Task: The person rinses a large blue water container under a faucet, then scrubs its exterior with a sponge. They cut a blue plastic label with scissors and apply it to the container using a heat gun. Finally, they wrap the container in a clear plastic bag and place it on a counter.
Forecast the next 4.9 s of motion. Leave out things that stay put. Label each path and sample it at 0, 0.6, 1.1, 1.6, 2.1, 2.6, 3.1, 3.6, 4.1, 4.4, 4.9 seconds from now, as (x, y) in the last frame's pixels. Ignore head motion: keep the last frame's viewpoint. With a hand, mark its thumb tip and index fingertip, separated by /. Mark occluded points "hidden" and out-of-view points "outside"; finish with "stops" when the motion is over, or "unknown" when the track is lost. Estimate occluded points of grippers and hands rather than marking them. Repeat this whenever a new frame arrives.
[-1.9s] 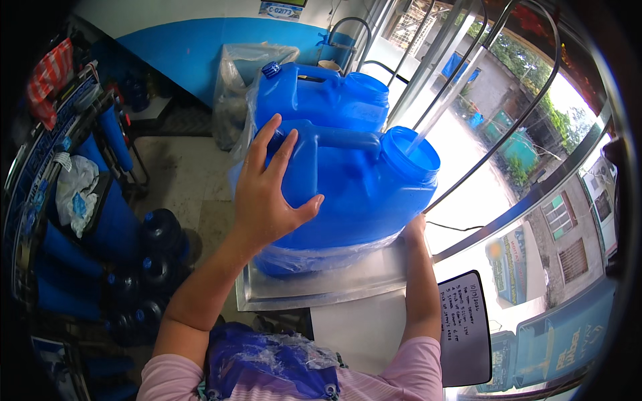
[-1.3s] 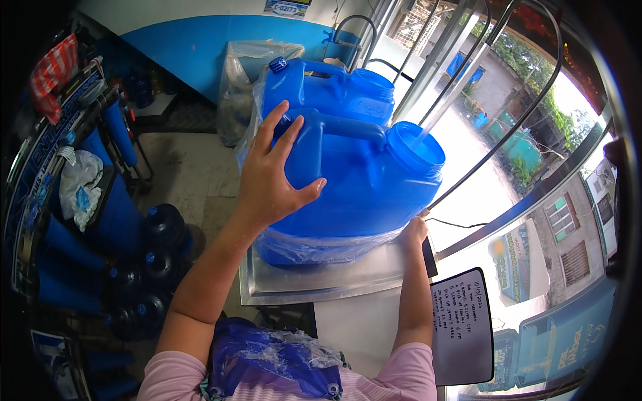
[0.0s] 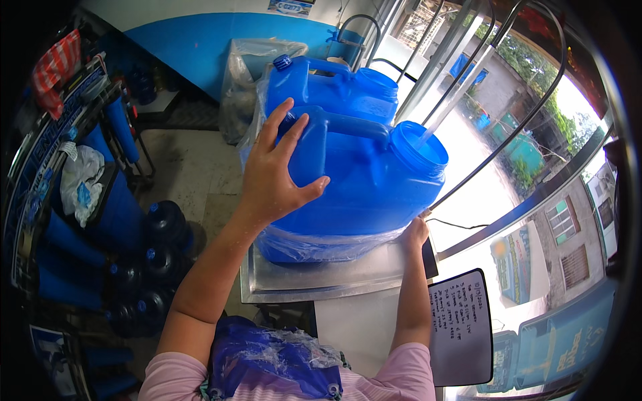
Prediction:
large blue plastic water container: (346, 186) (297, 179) (134, 172) (200, 203) (195, 140) (240, 43) (287, 53) (306, 44) (305, 54) (299, 56) (235, 73)
left hand: (321, 177)/(307, 117) (258, 179)/(256, 140) (188, 179)/(195, 179) (147, 215)/(158, 216) (147, 173)/(156, 172) (172, 39)/(184, 41) (254, 20)/(258, 25) (296, 12)/(302, 5) (295, 20)/(303, 12) (277, 20)/(285, 10) (163, 75)/(168, 73)
right hand: (410, 219)/(410, 218) (412, 168)/(410, 146) (75, 195)/(112, 138) (184, 154)/(191, 141) (197, 95)/(197, 90) (282, 64)/(288, 62) (310, 84)/(305, 85) (315, 84)/(307, 83) (317, 95)/(311, 94) (313, 97)/(312, 95) (253, 61)/(263, 55)

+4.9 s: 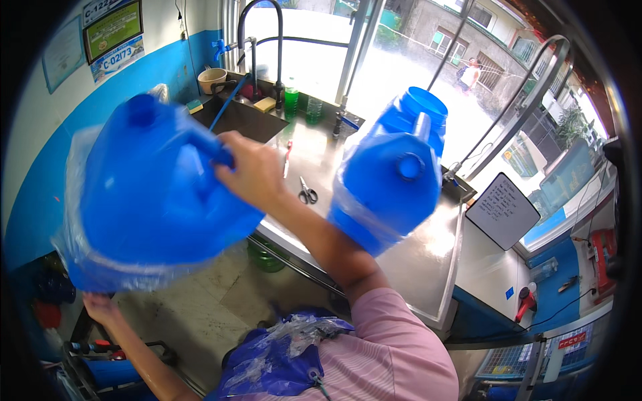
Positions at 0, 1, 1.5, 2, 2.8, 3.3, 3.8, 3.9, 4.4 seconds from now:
large blue plastic water container: (166, 195) (407, 211) (435, 216) (436, 222) (448, 220) (437, 218) stops
left hand: (84, 291)/(82, 279) (461, 330)/(455, 311) (509, 242)/(502, 234) (491, 250)/(486, 237) (514, 248)/(501, 231) (496, 247)/(488, 231) (503, 249)/(495, 231) (509, 245)/(496, 228) (510, 241)/(483, 230)
right hand: (221, 167)/(226, 145) (493, 184)/(493, 174) (444, 181)/(443, 169) (437, 173)/(434, 173) (380, 157)/(376, 149) (392, 159)/(386, 152) (438, 172)/(434, 163) (443, 172)/(441, 163) (440, 174)/(437, 171)

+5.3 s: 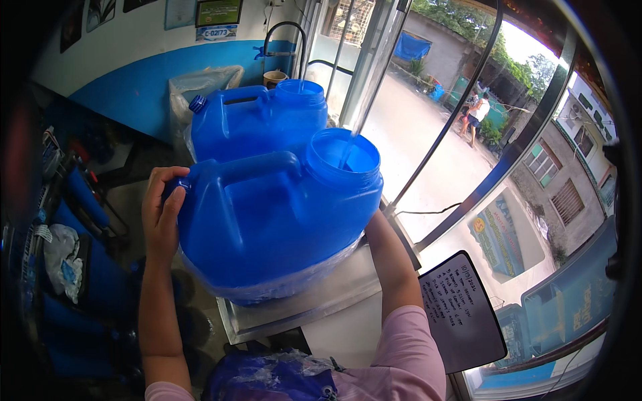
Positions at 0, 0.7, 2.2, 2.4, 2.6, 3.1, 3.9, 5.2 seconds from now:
large blue plastic water container: (256, 122) (256, 122) (152, 94) (179, 132) (197, 100) (234, 65) (257, 76) (235, 103)
left hand: (181, 187)/(187, 172) (185, 193)/(189, 172) (151, 178)/(162, 184) (143, 151)/(155, 150) (151, 106)/(161, 108) (203, 37)/(206, 32) (215, 37)/(227, 32) (195, 109)/(224, 80)
right hand: (347, 183)/(346, 177) (347, 186)/(347, 181) (171, 74)/(183, 65) (204, 125)/(219, 115) (236, 109)/(241, 108) (261, 107)/(257, 108) (263, 131)/(264, 133) (343, 122)/(350, 110)

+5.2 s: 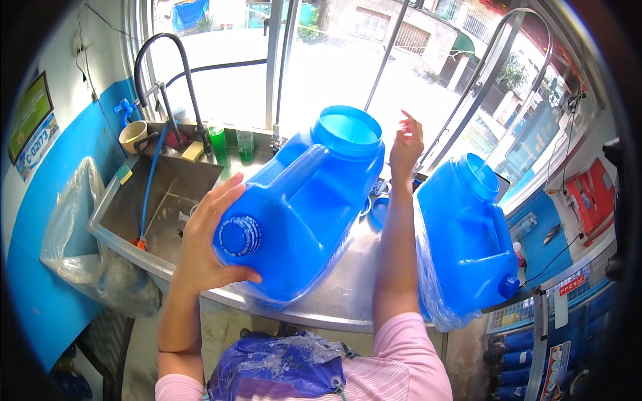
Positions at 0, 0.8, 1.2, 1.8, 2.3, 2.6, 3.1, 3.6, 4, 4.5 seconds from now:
large blue plastic water container: (296, 206) (318, 202) (333, 208) (346, 212) (345, 223) stops
left hand: (265, 280)/(238, 189) (286, 259)/(263, 175) (304, 267)/(281, 183) (343, 269)/(326, 194) (266, 294)/(269, 284) (314, 355)/(325, 357) (449, 354)/(457, 354) (481, 317)/(484, 316) (485, 307)/(487, 303) outside
right hand: (393, 133)/(392, 117) (354, 161)/(350, 159) (368, 155)/(363, 152) (340, 280)/(364, 230) (362, 304)/(374, 288) (393, 346)/(389, 338) (474, 349)/(476, 341) (485, 310)/(484, 304) (483, 300)/(481, 298) (444, 370)/(437, 379)

